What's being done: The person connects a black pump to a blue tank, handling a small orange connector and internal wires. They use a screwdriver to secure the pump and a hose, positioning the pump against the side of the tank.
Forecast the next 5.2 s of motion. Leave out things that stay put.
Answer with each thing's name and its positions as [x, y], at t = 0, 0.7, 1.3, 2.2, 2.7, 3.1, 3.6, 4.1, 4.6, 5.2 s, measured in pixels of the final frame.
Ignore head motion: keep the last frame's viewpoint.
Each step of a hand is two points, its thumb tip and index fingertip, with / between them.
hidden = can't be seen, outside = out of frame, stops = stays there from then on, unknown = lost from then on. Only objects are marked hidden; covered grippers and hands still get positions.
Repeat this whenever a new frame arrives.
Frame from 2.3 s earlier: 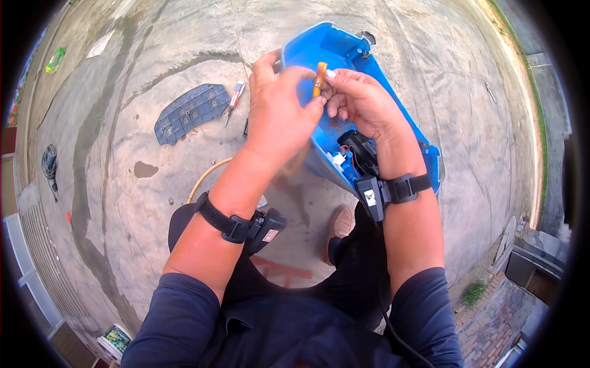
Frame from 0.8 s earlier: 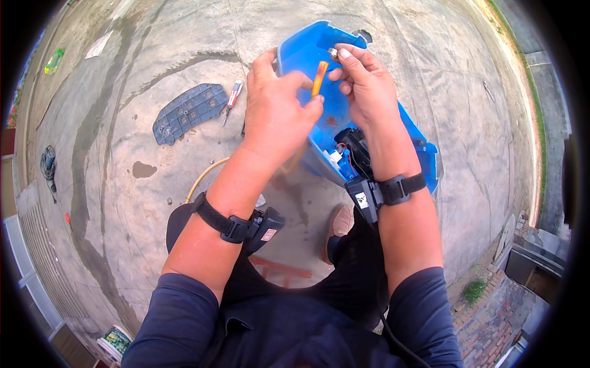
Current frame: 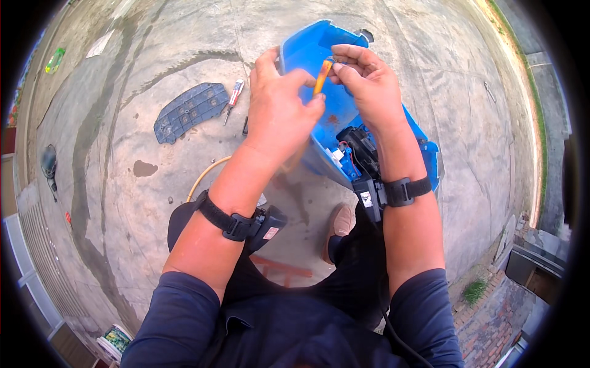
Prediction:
yellow-orange hose: [321, 80] [320, 81] [320, 82] [315, 84] [314, 85] [317, 88] [321, 83] [324, 81] [334, 87] [338, 88]
small metal hose clamp: [332, 61] [330, 60] [328, 63] [330, 67] [320, 74] [320, 78] [315, 93] hidden hidden hidden
black pump: [360, 149] [360, 149] [360, 149] [360, 149] [360, 149] [360, 149] [360, 149] [360, 149] [360, 150] [417, 122]
right hand: [334, 66]/[331, 52] [337, 66]/[332, 50] [331, 65]/[329, 49] [332, 70]/[330, 54] [321, 86]/[319, 64] [331, 72]/[321, 66] [328, 73]/[320, 68] [372, 88]/[368, 80] [352, 150]/[361, 136] [437, 103]/[418, 97]

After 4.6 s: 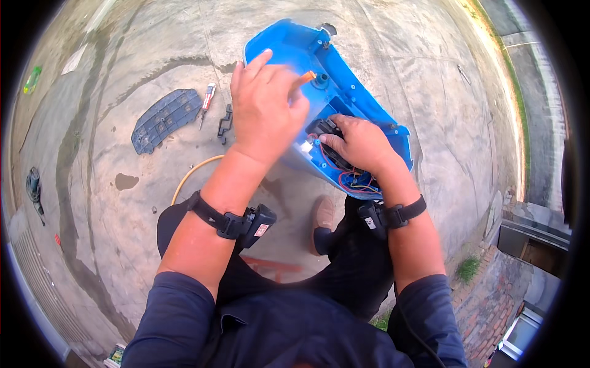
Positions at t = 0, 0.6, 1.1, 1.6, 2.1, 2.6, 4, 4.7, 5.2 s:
yellow-orange hose: [301, 81] [305, 82] [324, 98] [326, 104] [328, 108] [329, 113] [327, 113] [334, 118] [338, 115]
black pump: [332, 140] [384, 106] [379, 90] [374, 83] [369, 83] [368, 85] [368, 87] [374, 93] [376, 92]
left hand: [293, 93]/[299, 80] [296, 94]/[308, 82] [307, 103]/[314, 94] [313, 111]/[319, 105] [321, 115]/[322, 106] [322, 119]/[324, 110] [316, 122]/[317, 113] [322, 125]/[322, 114] [329, 126]/[318, 118]
right hand: [325, 141]/[333, 127] [405, 87]/[386, 84] [395, 82]/[368, 76] [391, 72]/[366, 68] [386, 68]/[363, 67] [373, 70]/[357, 68] [372, 71]/[363, 72] [380, 75]/[367, 78] [381, 74]/[371, 77]

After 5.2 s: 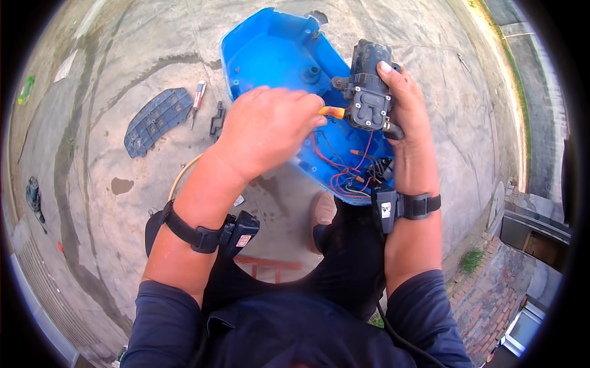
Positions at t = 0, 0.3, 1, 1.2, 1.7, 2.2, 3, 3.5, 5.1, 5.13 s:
yellow-orange hose: [330, 111] [331, 113] [331, 115] [332, 117] [331, 121] [328, 116] [330, 117] [328, 119] [300, 115] [300, 115]
black pump: [370, 86] [368, 85] [367, 85] [363, 87] [362, 89] [358, 87] stops
left hand: [320, 124]/[307, 116] [317, 123]/[316, 115] [319, 125]/[315, 117] [319, 125]/[317, 117] [318, 125]/[317, 120] [315, 118]/[315, 110] [320, 125]/[311, 119] [319, 128]/[310, 124] [263, 118]/[263, 109] [263, 117]/[264, 110]
right hand: [377, 64]/[366, 68] [375, 65]/[364, 69] [378, 65]/[362, 65] [372, 65]/[357, 66] [368, 67]/[353, 68] [373, 80]/[380, 61] [363, 79]/[368, 54] [359, 81]/[364, 53] [368, 84]/[368, 53] [368, 85]/[367, 53]

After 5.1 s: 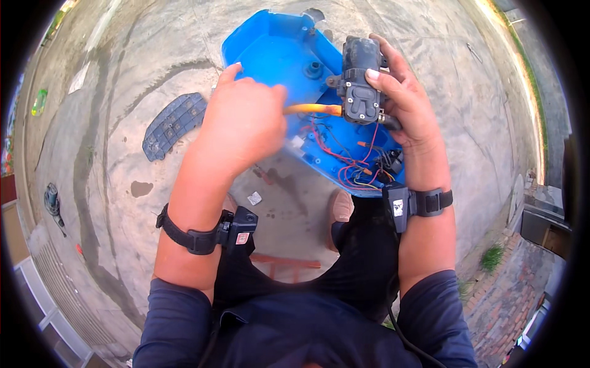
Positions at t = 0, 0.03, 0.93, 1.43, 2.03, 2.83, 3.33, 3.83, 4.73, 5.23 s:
yellow-orange hose: [307, 109] [306, 109] [301, 117] [295, 118] [280, 116] [302, 109] [302, 109] [304, 112] [318, 109] [332, 112]
left hand: [271, 113]/[271, 106] [270, 113]/[272, 106] [266, 111]/[271, 109] [259, 117]/[265, 116] [259, 116]/[267, 111] [267, 119]/[273, 113] [267, 119]/[272, 114] [269, 119]/[275, 113] [299, 111]/[304, 94] [322, 114]/[327, 93]
right hand: [369, 73]/[369, 44] [368, 73]/[368, 44] [358, 80]/[360, 45] [355, 81]/[360, 41] [360, 68]/[368, 43] [367, 71]/[369, 47] [364, 72]/[368, 47] stops

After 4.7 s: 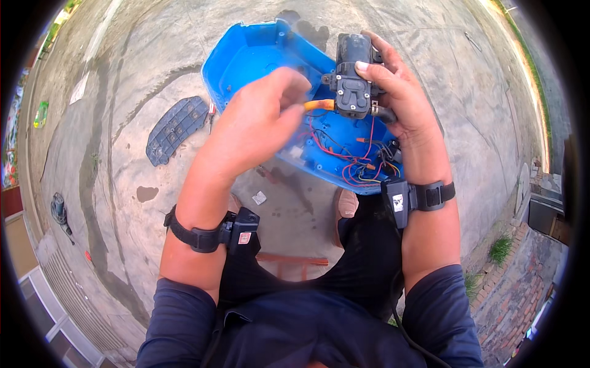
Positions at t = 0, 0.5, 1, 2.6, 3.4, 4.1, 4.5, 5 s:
yellow-orange hose: [313, 105] [327, 108] [311, 109] [310, 112] [314, 112] [313, 115] [314, 113] [317, 112]
left hand: [294, 108]/[299, 91] [318, 109]/[322, 89] [321, 115]/[325, 94] [322, 123]/[321, 108] [324, 121]/[324, 116] [324, 130]/[322, 107] [321, 128]/[318, 107] [317, 124]/[315, 109]
right hand: [358, 65]/[362, 40] [355, 68]/[360, 42] [354, 68]/[358, 41] stops

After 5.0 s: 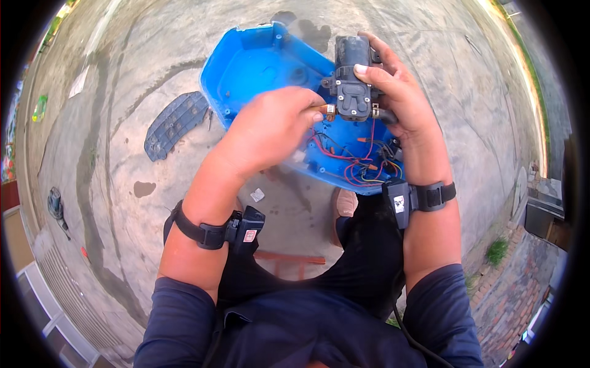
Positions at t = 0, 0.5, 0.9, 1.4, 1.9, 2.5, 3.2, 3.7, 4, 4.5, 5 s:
yellow-orange hose: [318, 109] [323, 111] [328, 115] [329, 115] [208, 160] [258, 167] stops
black pump: [353, 78] [351, 78] [353, 82] [355, 80] [354, 81] [360, 81] [411, 79] [416, 85] [421, 87] [410, 85] [367, 80]
small red-handled screwdriver: hidden hidden hidden hidden hidden hidden [259, 170] [259, 170] [259, 170] [268, 171] [205, 157]
left hand: [319, 120]/[318, 106] [319, 113]/[318, 109] [320, 119]/[319, 112] [334, 130]/[327, 111] [334, 130]/[326, 111] [172, 63]/[172, 60] [192, 202]/[190, 201] [254, 193]/[262, 188] [271, 184]/[281, 182] [274, 181]/[272, 181] [209, 169]/[205, 143]
right hand: [356, 69]/[356, 42] [353, 67]/[354, 40] [355, 74]/[356, 41] [358, 72]/[358, 42] [355, 73]/[357, 42] [363, 74]/[360, 41] [411, 73]/[408, 47] [423, 76]/[419, 49] [423, 75]/[426, 43] [411, 73]/[414, 49] [372, 67]/[369, 34]

